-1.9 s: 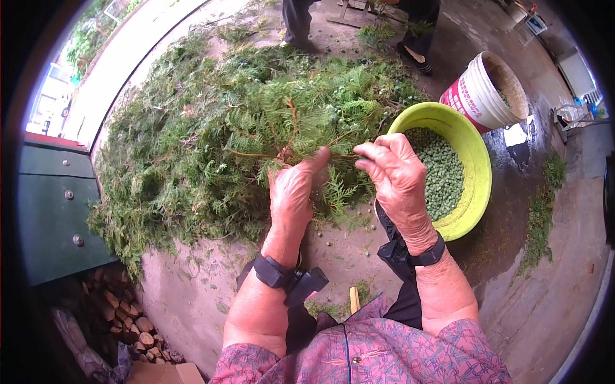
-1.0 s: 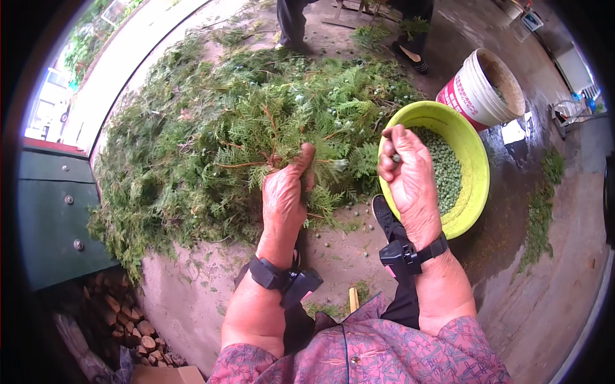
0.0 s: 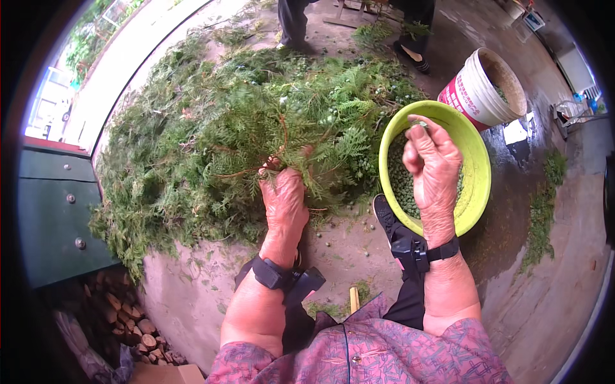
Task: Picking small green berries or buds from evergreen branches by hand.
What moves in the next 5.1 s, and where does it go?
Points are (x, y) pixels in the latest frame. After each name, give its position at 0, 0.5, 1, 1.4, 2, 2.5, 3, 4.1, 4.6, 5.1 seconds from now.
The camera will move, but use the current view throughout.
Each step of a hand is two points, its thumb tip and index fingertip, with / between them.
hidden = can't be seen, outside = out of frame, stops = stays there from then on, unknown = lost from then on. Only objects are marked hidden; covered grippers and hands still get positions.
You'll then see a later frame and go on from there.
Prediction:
green cypress branch: (281, 146) (296, 152) (303, 151) (305, 163) (328, 162) (333, 167) (311, 170) (267, 142) (235, 142) (277, 129)
handful of green berries: (387, 168) (384, 173) (389, 160) (392, 151) (382, 167) (410, 154) (433, 143) (405, 173) (395, 168) hidden
left hand: (298, 150)/(292, 142) (321, 165)/(312, 149) (321, 195)/(324, 171) (315, 199)/(315, 182) (326, 213)/(335, 194) (327, 212)/(332, 186) (335, 207)/(336, 190) (235, 135)/(259, 132) (235, 137)/(251, 142) (304, 153)/(310, 146)
right hand: (414, 127)/(407, 121) (388, 128)/(360, 142) (384, 136)/(383, 138) (403, 125)/(386, 125) (397, 123)/(368, 139) (387, 127)/(384, 153) (439, 112)/(429, 130) (411, 147)/(399, 147) (407, 145)/(392, 150) (356, 135)/(348, 118)

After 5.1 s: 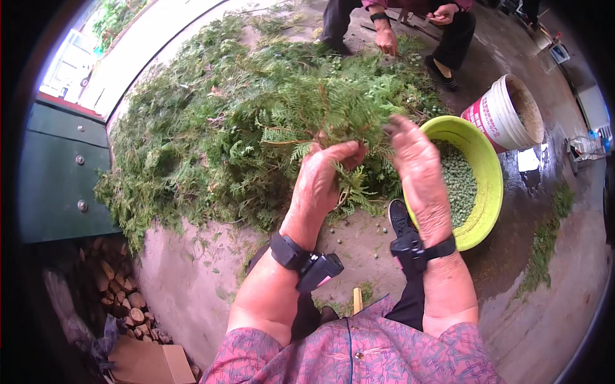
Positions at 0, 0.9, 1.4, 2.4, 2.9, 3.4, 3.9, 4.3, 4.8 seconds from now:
green cypress branch: (327, 115) (372, 123) (404, 128) (298, 75) hidden hidden hidden hidden hidden
small cypress sprig: hidden hidden (443, 159) (337, 171) (442, 155) hidden hidden hidden hidden
left hand: (350, 142)/(354, 137) (373, 145)/(374, 150) (382, 155)/(383, 161) (311, 122)/(323, 120) (339, 132)/(342, 129) (351, 142)/(358, 138) (385, 167)/(390, 170) (395, 172)/(400, 173) (397, 172)/(404, 174)
right hand: (402, 133)/(392, 118) (394, 142)/(395, 131) (441, 129)/(439, 126) (358, 183)/(354, 189) (436, 161)/(431, 162) (347, 170)/(342, 161) (396, 143)/(369, 145) (395, 146)/(375, 151) (390, 153)/(379, 154)

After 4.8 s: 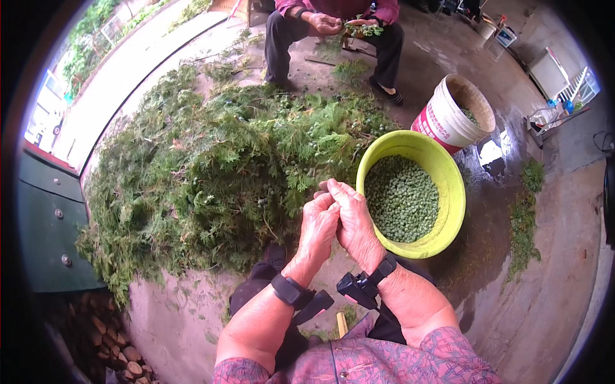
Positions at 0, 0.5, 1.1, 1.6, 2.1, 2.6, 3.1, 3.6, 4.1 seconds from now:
cypress branch with berry clusters: hidden hidden hidden hidden hidden (314, 170) (314, 170) (305, 169) (301, 175)
left hand: (343, 197)/(351, 198) (341, 199)/(348, 198) (341, 200)/(348, 196) (339, 200)/(344, 198) (246, 169)/(248, 169) (212, 178)/(214, 179) (191, 195)/(194, 191) (187, 198)/(191, 194) (194, 194)/(198, 189)
right hand: (334, 181)/(325, 184) (332, 181)/(322, 187) (331, 182)/(323, 185) (336, 179)/(325, 186) (369, 167)/(359, 172) (328, 196)/(324, 198) (288, 203)/(295, 193) (302, 195)/(302, 192) (304, 204)/(303, 199)

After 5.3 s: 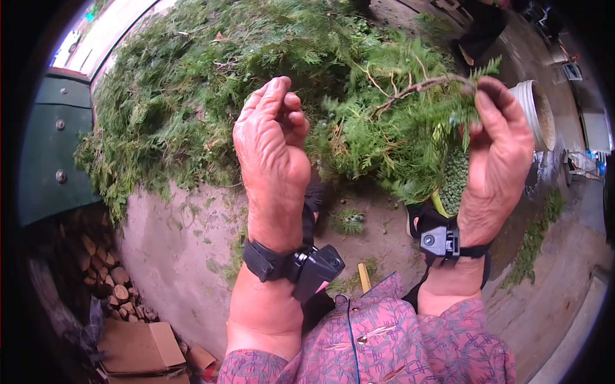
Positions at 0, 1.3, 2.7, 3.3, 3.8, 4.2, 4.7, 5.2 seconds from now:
cypress branch with berry clusters: (404, 120) (377, 117) (408, 88) (355, 90) (402, 107) (410, 114) (414, 116) (418, 118)
left hand: (276, 80)/(276, 82) (244, 85)/(262, 87) (356, 93)/(357, 94) (400, 86)/(386, 68) (427, 111)/(427, 101) (434, 114)/(429, 93) (442, 129)/(425, 91) (444, 128)/(439, 112)
right hand: (484, 90)/(487, 78) (396, 117)/(394, 113) (441, 127)/(439, 120) (401, 162)/(392, 167) (472, 131)/(471, 120) (485, 137)/(487, 127) (452, 137)/(457, 119) (480, 130)/(475, 121)

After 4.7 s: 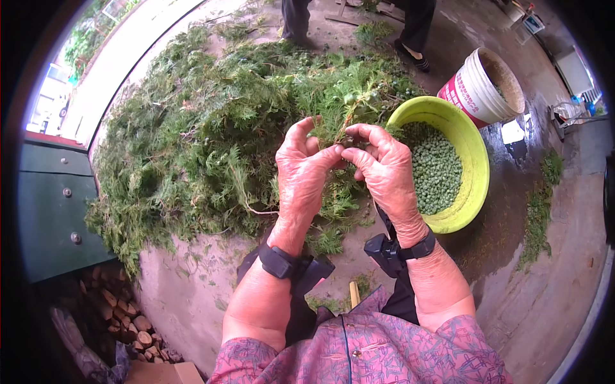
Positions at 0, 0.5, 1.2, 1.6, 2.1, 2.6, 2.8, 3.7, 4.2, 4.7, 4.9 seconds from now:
cypress branch with berry clusters: (341, 136) (346, 136) (340, 134) (330, 127) (318, 126) (324, 133) (330, 134) (343, 145) (346, 146) (347, 147) (342, 148)
left hand: (338, 146)/(318, 117) (340, 144)/(336, 130) (338, 139)/(343, 138) (333, 134)/(341, 136) (324, 131)/(330, 125) (323, 138)/(327, 146) (329, 147)/(334, 148) (343, 159)/(344, 170) (350, 159)/(351, 153) stops
right hand: (348, 149)/(350, 130) (381, 130)/(376, 123) (363, 135)/(360, 120) (362, 132)/(360, 119) (346, 146)/(347, 144) (363, 127)/(365, 116) (352, 134)/(359, 117) (406, 108)/(398, 111) (396, 109)/(380, 107) (371, 126)/(371, 125) (409, 107)/(408, 107)

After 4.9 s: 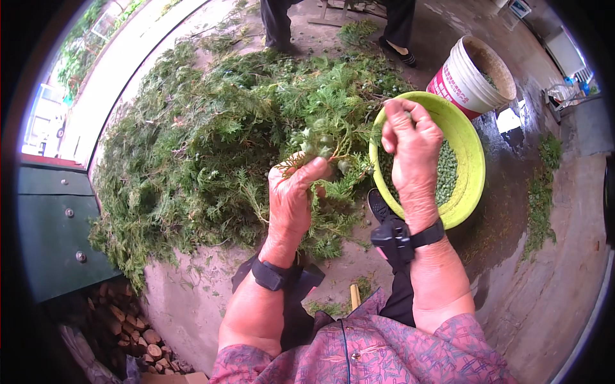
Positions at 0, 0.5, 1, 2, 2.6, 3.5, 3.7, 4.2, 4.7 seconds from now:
cypress branch with berry clusters: (325, 154) (322, 149) (329, 148) (306, 146) (313, 146) (333, 154) (336, 149) (338, 153) (330, 156)
left hand: (326, 168)/(326, 157) (326, 157)/(331, 154) (336, 162)/(343, 156) (313, 147)/(314, 143) (324, 152)/(322, 145) (343, 161)/(342, 156) (339, 161)/(341, 160) (341, 160)/(339, 172) (334, 161)/(334, 165)
right hand: (383, 106)/(383, 106) (361, 135)/(354, 132) (344, 156)/(342, 150) (360, 137)/(353, 142) (347, 146)/(348, 145) (349, 153)/(350, 146) (359, 142)/(357, 146) (362, 144)/(358, 144) (397, 125)/(387, 132)

